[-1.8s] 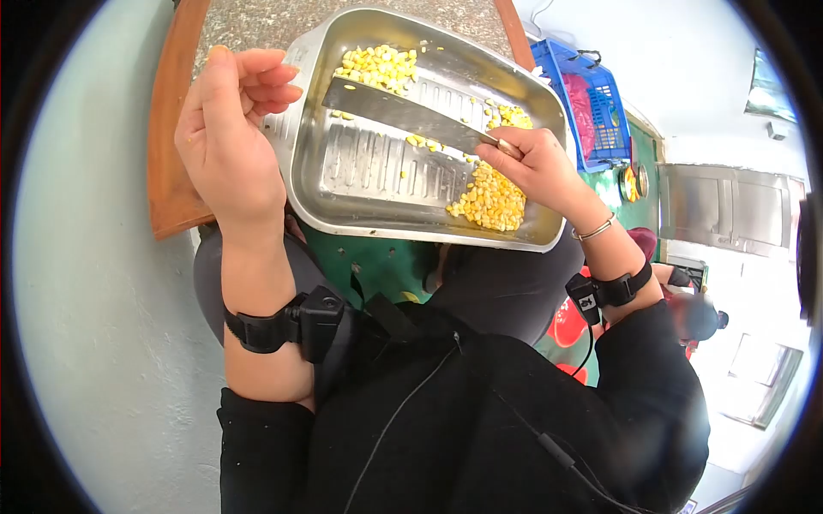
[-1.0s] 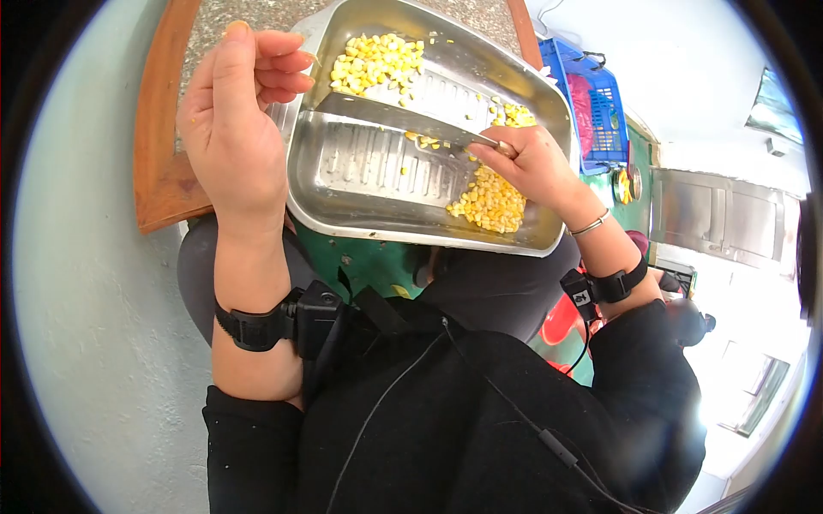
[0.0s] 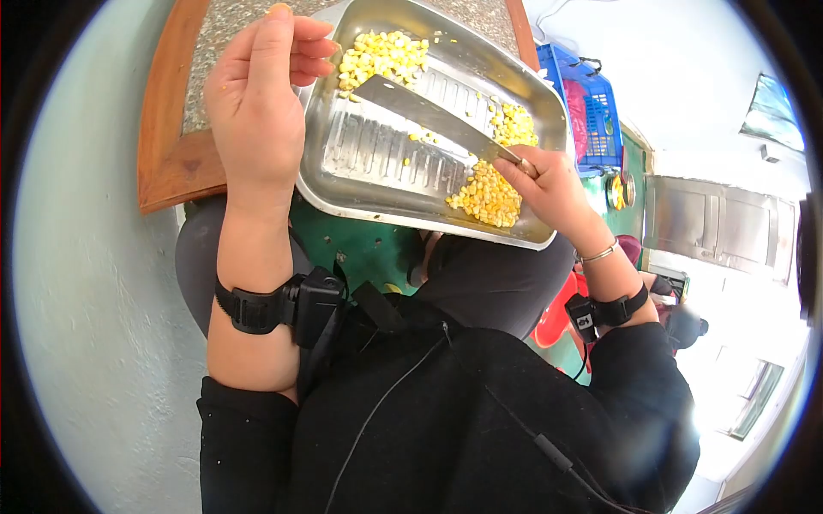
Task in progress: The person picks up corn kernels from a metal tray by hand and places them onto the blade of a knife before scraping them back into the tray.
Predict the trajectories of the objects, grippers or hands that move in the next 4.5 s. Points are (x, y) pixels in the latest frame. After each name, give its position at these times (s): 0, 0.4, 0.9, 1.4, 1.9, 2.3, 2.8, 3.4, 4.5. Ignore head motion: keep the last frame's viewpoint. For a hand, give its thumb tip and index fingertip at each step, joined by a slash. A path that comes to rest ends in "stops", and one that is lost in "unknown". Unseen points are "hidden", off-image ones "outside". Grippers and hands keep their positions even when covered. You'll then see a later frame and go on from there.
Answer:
steel cleaver knife: (440, 121) (453, 130) (447, 133) (458, 141) (493, 139) (491, 139) (480, 154) (473, 153) (468, 105)
right hand: (502, 167)/(506, 163) (510, 188)/(515, 187) (501, 189)/(511, 192) (513, 193)/(527, 201) (540, 197)/(543, 196) (538, 198)/(542, 196) (537, 208)/(539, 208) (523, 205)/(533, 208) (540, 158)/(524, 127)

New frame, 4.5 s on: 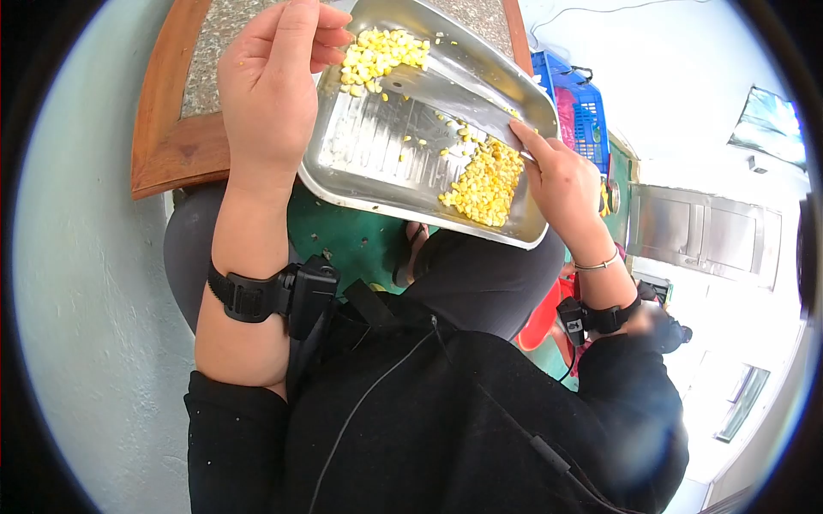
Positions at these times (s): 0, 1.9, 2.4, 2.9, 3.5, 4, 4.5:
steel cleaver knife: (463, 105) (483, 137) (513, 156) (479, 144) (486, 152) (529, 153) (488, 142)
right hand: (531, 160)/(517, 128) (518, 196)/(523, 199) (552, 217)/(554, 220) (525, 206)/(528, 207) (529, 212)/(536, 216) (569, 213)/(572, 221) (535, 199)/(540, 200)

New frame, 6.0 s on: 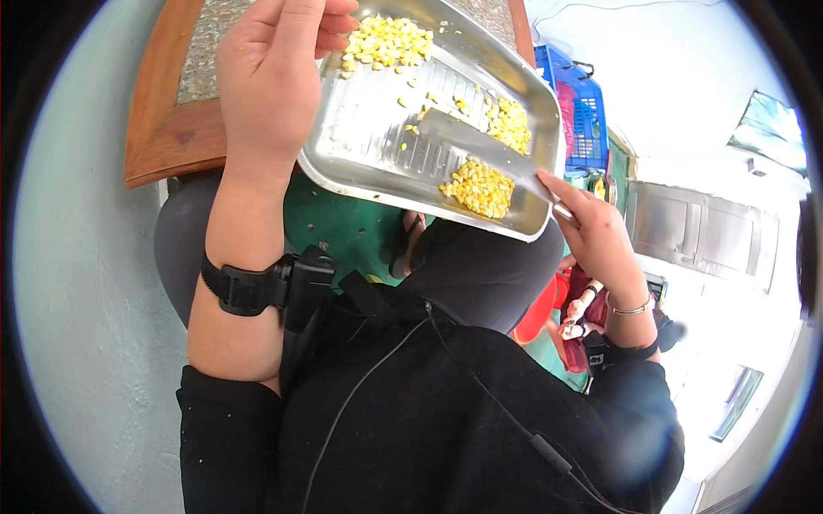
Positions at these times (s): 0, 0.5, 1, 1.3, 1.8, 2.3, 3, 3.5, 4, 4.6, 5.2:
steel cleaver knife: (489, 149) (477, 117) (454, 96) (439, 97) (428, 94) (430, 95) (426, 101) (425, 99) (422, 99) (440, 111) (471, 136)
right hand: (564, 212)/(549, 168) (523, 187)/(525, 173) (505, 153)/(508, 139) (497, 143)/(499, 129) (488, 136)/(490, 126) (488, 136)/(493, 129) (484, 151)/(488, 147) (481, 151)/(488, 148) (478, 148)/(484, 144) (489, 161)/(499, 164) (527, 187)/(534, 186)

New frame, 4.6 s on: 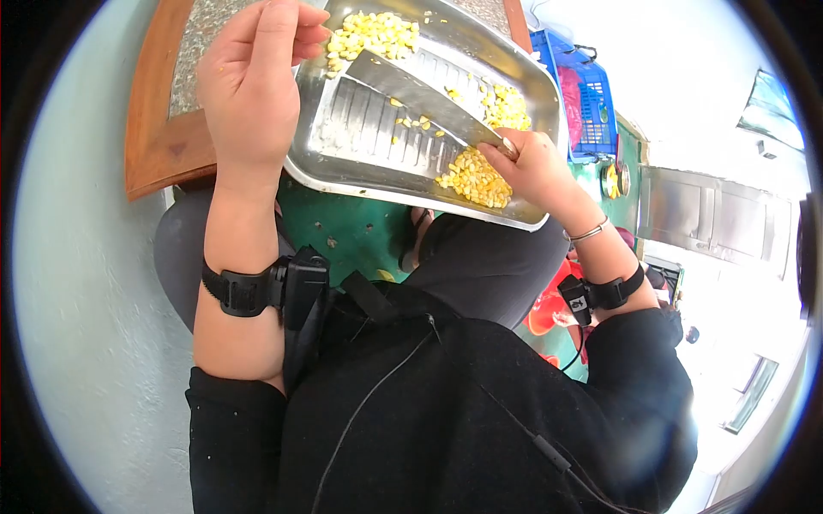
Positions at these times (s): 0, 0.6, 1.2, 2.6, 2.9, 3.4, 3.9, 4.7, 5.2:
steel cleaver knife: (430, 102) (463, 124) (460, 95) (469, 105) (469, 134) (476, 113) (515, 139) (621, 154) (616, 157)
right hand: (483, 149)/(495, 151) (524, 174)/(533, 173) (510, 147)/(520, 146) (520, 158)/(523, 148) (551, 170)/(535, 143) (533, 162)/(530, 142) (577, 185)/(573, 167) (616, 173)/(602, 188) (609, 171)/(598, 184)

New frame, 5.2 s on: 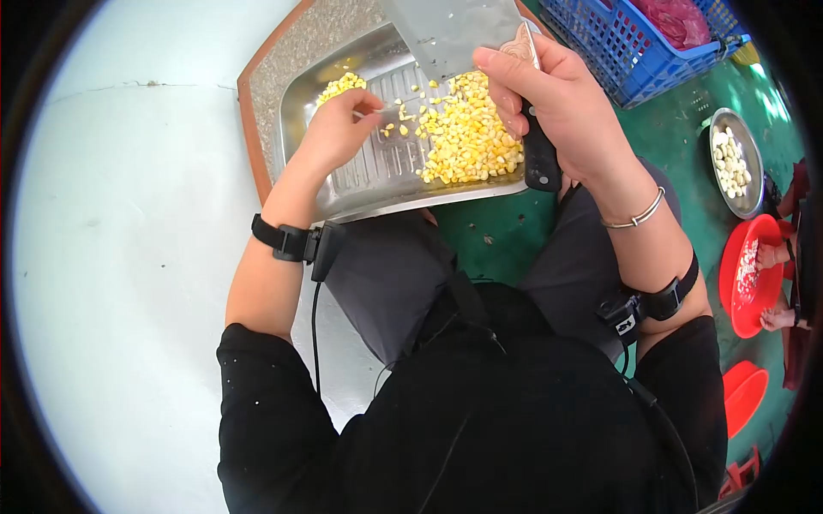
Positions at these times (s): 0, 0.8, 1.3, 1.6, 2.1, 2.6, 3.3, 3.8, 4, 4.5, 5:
steel cleaver knife: (465, 33) (460, 32) (483, 25) (460, 32) (439, 40) (378, 45) (354, 67) (362, 64) (428, 29) (436, 24) (389, 43)
yellow corn kernel: hidden hidden hidden hidden (394, 122) (378, 98) (388, 97) hidden hidden hidden hidden
left hand: (385, 123)/(383, 114) (412, 69)/(437, 73) (337, 124)/(337, 111) (328, 150)/(322, 130) (387, 127)/(390, 121) (362, 105)/(373, 93) (371, 105)/(381, 94) (420, 134)/(432, 117) (381, 116)/(383, 111) (387, 131)/(383, 125) (382, 98)/(392, 89)
right hand: (478, 59)/(502, 84) (478, 69)/(500, 89) (503, 56)/(515, 74) (487, 67)/(506, 88) (478, 81)/(496, 100) (482, 134)/(480, 116) (491, 141)/(469, 107) (491, 142)/(470, 106) (500, 114)/(492, 83) (503, 107)/(498, 83) (495, 128)/(482, 98)

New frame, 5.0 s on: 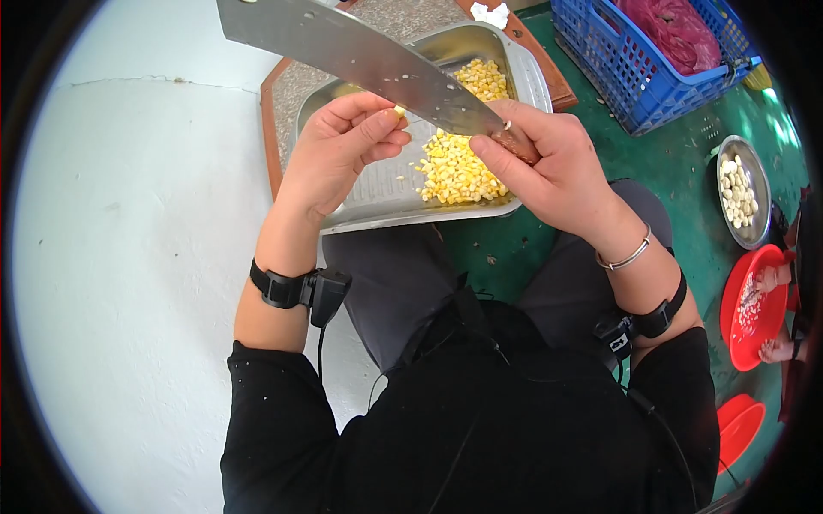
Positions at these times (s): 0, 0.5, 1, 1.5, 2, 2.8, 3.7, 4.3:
steel cleaver knife: (388, 67) (381, 87) (379, 74) (415, 51) (424, 48) (444, 50) (435, 49) (428, 50)
yellow corn kernel: (400, 112) (411, 130) hidden hidden hidden hidden hidden hidden
left hand: (384, 117)/(395, 108) (398, 128)/(402, 121) (435, 142)/(441, 128) (394, 137)/(398, 134) (410, 116)/(424, 112) (370, 145)/(370, 128) (404, 154)/(404, 146) (389, 139)/(391, 130)
right hand: (482, 149)/(473, 120) (480, 159)/(468, 131) (478, 158)/(471, 133) (487, 133)/(490, 114) (493, 128)/(494, 110) (496, 119)/(503, 113) (493, 119)/(509, 122) (493, 124)/(509, 126)

